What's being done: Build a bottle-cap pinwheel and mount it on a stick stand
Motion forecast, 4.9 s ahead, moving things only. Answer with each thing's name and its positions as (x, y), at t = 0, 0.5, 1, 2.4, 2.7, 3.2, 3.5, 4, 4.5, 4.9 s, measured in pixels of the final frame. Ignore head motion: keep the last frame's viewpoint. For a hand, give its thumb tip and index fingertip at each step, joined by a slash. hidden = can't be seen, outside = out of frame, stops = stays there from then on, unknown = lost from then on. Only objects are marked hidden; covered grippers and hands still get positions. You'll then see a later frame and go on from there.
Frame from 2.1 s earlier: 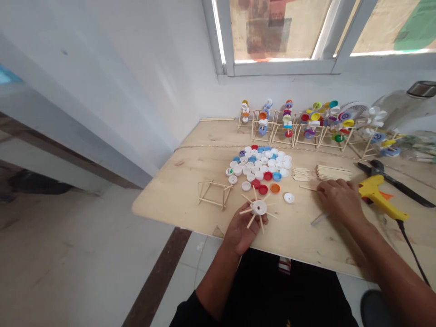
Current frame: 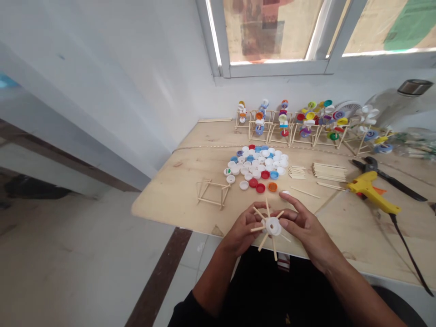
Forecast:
bottle-cap hub with stick spokes: (272, 226) (274, 227) (271, 226) (238, 231) (232, 211) (220, 202) (216, 209) (233, 201) (232, 198) (227, 200)
light blue bottle cap: (274, 174) (274, 174) (274, 174) (274, 174) (274, 174) (274, 174) (274, 174) (278, 178) (283, 181) (282, 181)
left hand: (265, 225)/(268, 207) (268, 217)/(267, 223) (271, 240)/(270, 218) (237, 237)/(237, 224) (232, 214)/(233, 208) (219, 202)/(220, 200) (214, 211)/(218, 204) (230, 202)/(235, 196) (228, 197)/(234, 192) (222, 200)/(229, 194)
right hand: (279, 218)/(279, 193) (281, 226)/(285, 194) (276, 231)/(290, 195) (242, 188)/(242, 190) (249, 191)/(247, 191) (251, 197)/(249, 198) (235, 195)/(232, 193) (250, 188)/(249, 173) (255, 199)/(251, 187) (233, 179)/(225, 170)

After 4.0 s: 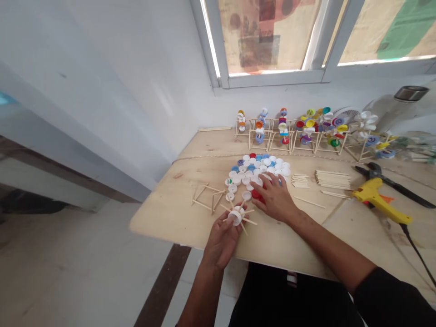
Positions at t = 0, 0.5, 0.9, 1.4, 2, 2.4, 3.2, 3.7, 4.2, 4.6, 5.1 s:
bottle-cap hub with stick spokes: (236, 216) (236, 212) (230, 214) (231, 213) (230, 208) (229, 211) stops
white bottle cap with green print: (229, 182) (229, 182) (235, 184) (243, 188) (246, 193) stops
dark blue bottle cap: (240, 163) (240, 163) (240, 163) (240, 163) (240, 163) (240, 163) (240, 163) (239, 161) (244, 181) stops
red bottle cap: (253, 155) (253, 155) (253, 155) (253, 155) (253, 155) (253, 155) (253, 155) (253, 159) (254, 163) stops
light blue bottle cap: (281, 188) (288, 192) (289, 196) stops
left hand: (234, 217)/(239, 209) (232, 212)/(238, 205) (225, 214)/(232, 207) (226, 214)/(234, 207) (226, 208)/(233, 195) (226, 210)/(232, 198) (225, 211)/(231, 200) (226, 212)/(232, 201) stops
right hand: (253, 199)/(251, 183) (259, 211)/(254, 198) (235, 191)/(227, 180) (252, 202)/(244, 191) (254, 192)/(248, 186) (232, 170)/(231, 172) (246, 170)/(246, 169) (239, 162)/(238, 156) (248, 181)/(245, 176) (252, 171)/(249, 168) (255, 174)/(251, 172)

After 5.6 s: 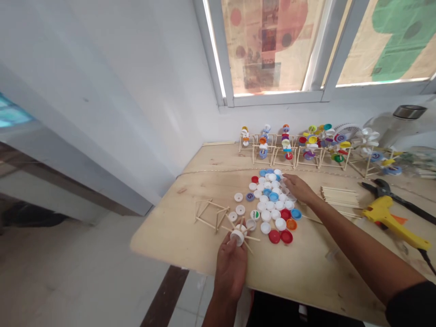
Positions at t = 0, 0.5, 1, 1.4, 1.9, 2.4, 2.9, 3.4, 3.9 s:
bottle-cap hub with stick spokes: (238, 236) (244, 229) (241, 231) (240, 232) (241, 232) (242, 233) (241, 232) (247, 232) (258, 246)
plain white bottle cap: hidden hidden hidden hidden hidden hidden (272, 180) (279, 189) (309, 256)
left hand: (234, 235)/(239, 228) (240, 230)/(243, 219) (237, 232)/(240, 224) (235, 233)/(241, 224) (237, 233)/(241, 224) (237, 233)/(244, 225) (237, 233)/(244, 223) (243, 236)/(244, 230) (259, 252)/(253, 245)
right hand: (285, 179)/(281, 177) (264, 177)/(261, 172) (249, 182)/(247, 177) (271, 178)/(266, 173) (288, 178)/(282, 176) (267, 182)/(265, 172) (270, 185)/(267, 179) (277, 193)/(273, 183) (307, 258)/(301, 249)

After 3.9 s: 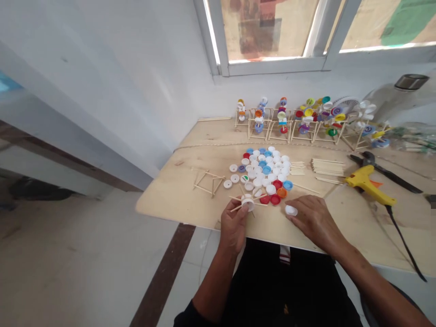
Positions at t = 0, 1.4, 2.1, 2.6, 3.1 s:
bottle-cap hub with stick spokes: (247, 203) (263, 208) (264, 207) (265, 211) (268, 212)
yellow hot glue gun: (366, 183) (362, 178) (378, 210) (328, 239) (317, 238)
left hand: (248, 206)/(243, 202) (266, 213)/(258, 205) (267, 213)/(258, 204) (270, 219)/(258, 210) (272, 220)/(260, 210)
right hand: (289, 213)/(285, 207) (358, 186)/(371, 189) (362, 218)/(349, 215) (312, 248)/(308, 242) (304, 245)/(305, 244)

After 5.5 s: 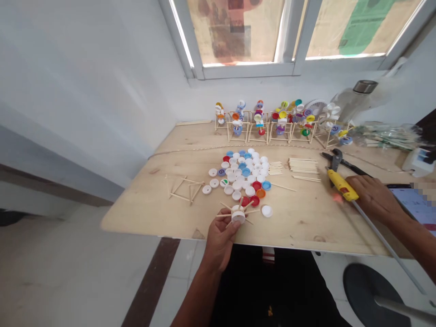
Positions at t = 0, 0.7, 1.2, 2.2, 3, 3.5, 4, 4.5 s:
bottle-cap hub with stick spokes: (238, 214) (236, 214) (237, 215) (245, 217) (247, 218) (246, 217) (250, 225) (245, 223)
plain white bottle cap: (266, 211) (266, 211) (265, 211) (264, 215) (261, 217) (261, 224) (262, 239) (257, 232)
left hand: (241, 222)/(231, 213) (239, 222)/(231, 213) (240, 223)/(232, 213) (248, 225)/(242, 213) (250, 227)/(243, 214) (247, 223)/(244, 215) (253, 232)/(252, 220) (247, 230)/(244, 221)

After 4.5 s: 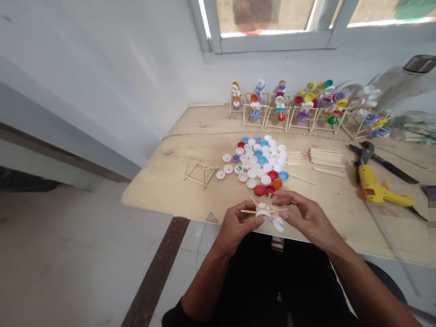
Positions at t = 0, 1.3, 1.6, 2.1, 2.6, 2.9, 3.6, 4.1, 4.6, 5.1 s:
bottle-cap hub with stick spokes: (263, 213) (257, 201) (261, 203) (263, 203) (261, 201) (262, 202) (265, 204) (264, 204) stops
yellow hot glue gun: (374, 188) (374, 188) (374, 188) (370, 184) (382, 191) (328, 226) (316, 226) (313, 228) (314, 225) (326, 229)
orange bottle cap: (277, 183) (290, 201) stops
plain white bottle cap: (278, 223) (275, 210) (280, 212) (283, 213) (278, 207) stops
left hand: (265, 220)/(261, 211) (258, 206)/(253, 201) (262, 208)/(257, 203) (265, 208)/(259, 203) (265, 208)/(257, 204) (267, 209)/(259, 203) (269, 212)/(261, 200) (269, 213)/(260, 200) (270, 213)/(261, 201) (267, 210)/(257, 203)
right hand: (279, 211)/(274, 196) (291, 206)/(290, 205) (342, 200)/(338, 189) (376, 195)/(378, 182) (366, 198)/(361, 194) (318, 234)/(315, 227) (306, 231)/(313, 237) (305, 232)/(314, 240) (306, 230)/(314, 237) (315, 230)/(322, 237)

